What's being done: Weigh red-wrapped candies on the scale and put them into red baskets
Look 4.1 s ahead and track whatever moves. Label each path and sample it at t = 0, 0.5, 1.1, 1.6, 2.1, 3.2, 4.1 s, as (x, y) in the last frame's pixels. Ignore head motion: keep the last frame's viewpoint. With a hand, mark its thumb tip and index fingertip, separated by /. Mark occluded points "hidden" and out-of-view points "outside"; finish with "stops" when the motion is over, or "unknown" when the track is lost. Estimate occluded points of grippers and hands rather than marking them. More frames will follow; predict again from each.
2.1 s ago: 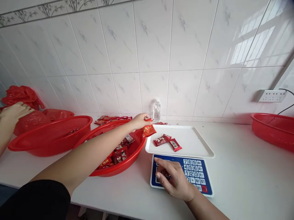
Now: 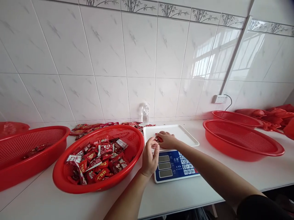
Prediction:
large orange-red candy packet: (159, 139) (159, 131) (211, 114) hidden hidden hidden hidden
bunch of red candy packets: (158, 139) (158, 132) (210, 114) hidden hidden hidden hidden
left hand: (158, 146)/(156, 138) (155, 147)/(155, 140) (156, 146)/(157, 141) (158, 149)/(161, 146) (171, 173)/(173, 172) (166, 167)/(167, 171) (169, 171)/(170, 174)
right hand: (155, 143)/(155, 137) (157, 133)/(160, 132) (207, 115)/(211, 117) (212, 126)/(215, 126) (125, 157)/(123, 145) (123, 148)/(119, 142) (132, 171)/(126, 166)

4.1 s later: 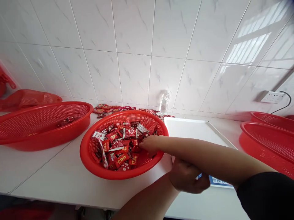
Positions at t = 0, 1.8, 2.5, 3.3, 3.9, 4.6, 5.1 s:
red basket full of candies: (123, 144) (122, 161) (120, 157) (119, 152) stops
silver-white candy packet: hidden (149, 142) (156, 154) (165, 122) (208, 131) stops
red and black candy packet: hidden hidden hidden (171, 116) (204, 135) (213, 138) (214, 138)
left hand: (203, 174)/(202, 177) (208, 175)/(208, 172) unknown
right hand: (149, 158)/(143, 152) (139, 141)/(136, 136) (152, 156)/(151, 150) (165, 119)/(163, 115) (202, 134)/(197, 126) (220, 146)/(217, 143) (218, 147)/(214, 143)

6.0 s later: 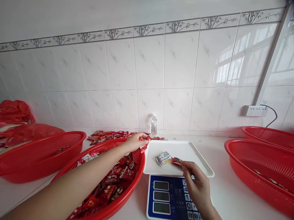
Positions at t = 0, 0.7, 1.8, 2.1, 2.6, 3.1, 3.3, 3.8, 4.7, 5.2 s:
red basket full of candies: (101, 179) (101, 179) (101, 179) (101, 179) (101, 179) (101, 179) (101, 179) (101, 179) (101, 179) (101, 172)
small red candy: (148, 138) (160, 150) stops
red candy packet with white label: (143, 147) (158, 167) (164, 163) stops
small orange-red candy: hidden hidden hidden hidden hidden hidden hidden (144, 142) (153, 150) (159, 156)
left hand: (149, 141)/(148, 139) (179, 159)/(172, 148) (123, 173)/(129, 170) (120, 177)/(130, 168) (121, 168)/(127, 167) (130, 172)/(133, 164) (133, 162)/(132, 163) (143, 139)/(143, 144) (172, 146)/(168, 141) (142, 189)/(147, 167)
right hand: (184, 168)/(181, 166) (185, 163)/(182, 159) (182, 165)/(177, 162) (183, 166)/(179, 163) (184, 169)/(182, 165) (183, 169)/(182, 165) (184, 168)/(181, 164) (184, 166)/(180, 162) (186, 164)/(182, 158) (185, 165)/(183, 159)

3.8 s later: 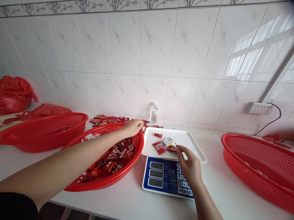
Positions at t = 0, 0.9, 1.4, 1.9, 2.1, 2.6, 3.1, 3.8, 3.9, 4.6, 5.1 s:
red basket full of candies: (104, 156) (104, 156) (108, 150) (110, 143) (106, 143) stops
silver-white candy packet: (168, 143) (168, 143) (168, 143) (168, 143) (168, 143) (172, 141) (173, 140) (172, 135) (172, 127) (169, 120) (212, 142)
red candy packet with white label: (159, 147) (159, 147) (159, 147) (159, 147) (159, 147) (170, 151) hidden hidden hidden hidden hidden
small orange-red candy: (143, 128) (155, 135) (163, 140) stops
left hand: (142, 125)/(142, 129) (170, 133)/(166, 129) (139, 167)/(144, 150) (133, 160)/(142, 144) (161, 152)/(163, 135) (178, 148)/(175, 138) (178, 145)/(173, 135) (178, 141)/(174, 135) (178, 131)/(173, 129) (175, 119)/(171, 124) (216, 148)/(210, 140)
right hand: (179, 151)/(176, 148) (181, 150)/(178, 145) (180, 150)/(178, 146) (178, 151)/(175, 147) (178, 151)/(174, 147) (181, 150)/(177, 146) (181, 150)/(177, 146) (182, 149)/(177, 146) (182, 149)/(178, 146) (184, 147)/(185, 138) (221, 150)/(205, 136)

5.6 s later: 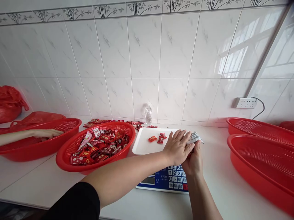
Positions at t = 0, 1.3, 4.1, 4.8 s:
silver-white candy packet: (194, 137) (186, 140) hidden hidden
small orange-red candy: (153, 139) (174, 141) hidden hidden
pair of small red candies: (162, 138) (177, 134) hidden hidden
left hand: (194, 144)/(193, 133) (175, 132)/(178, 135) (145, 163)/(145, 151) (114, 166)/(127, 151)
right hand: (199, 140)/(189, 133) (195, 139)/(184, 132) (185, 138)/(192, 132) (117, 196)/(111, 189)

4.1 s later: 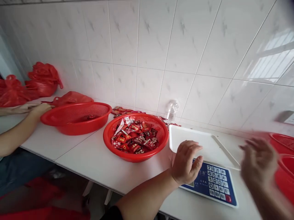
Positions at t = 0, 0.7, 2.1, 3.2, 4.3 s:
pair of dark red candy packets: hidden (163, 143) (216, 139) (217, 144) (217, 144)
left hand: (205, 164)/(206, 151) (150, 155)/(158, 143) (193, 138)/(189, 132) (153, 145)/(153, 134) (157, 137)/(159, 135)
right hand: (245, 145)/(253, 141) (167, 187)/(162, 179) (169, 181)/(163, 174) (168, 180)/(163, 174) (169, 181)/(163, 177)

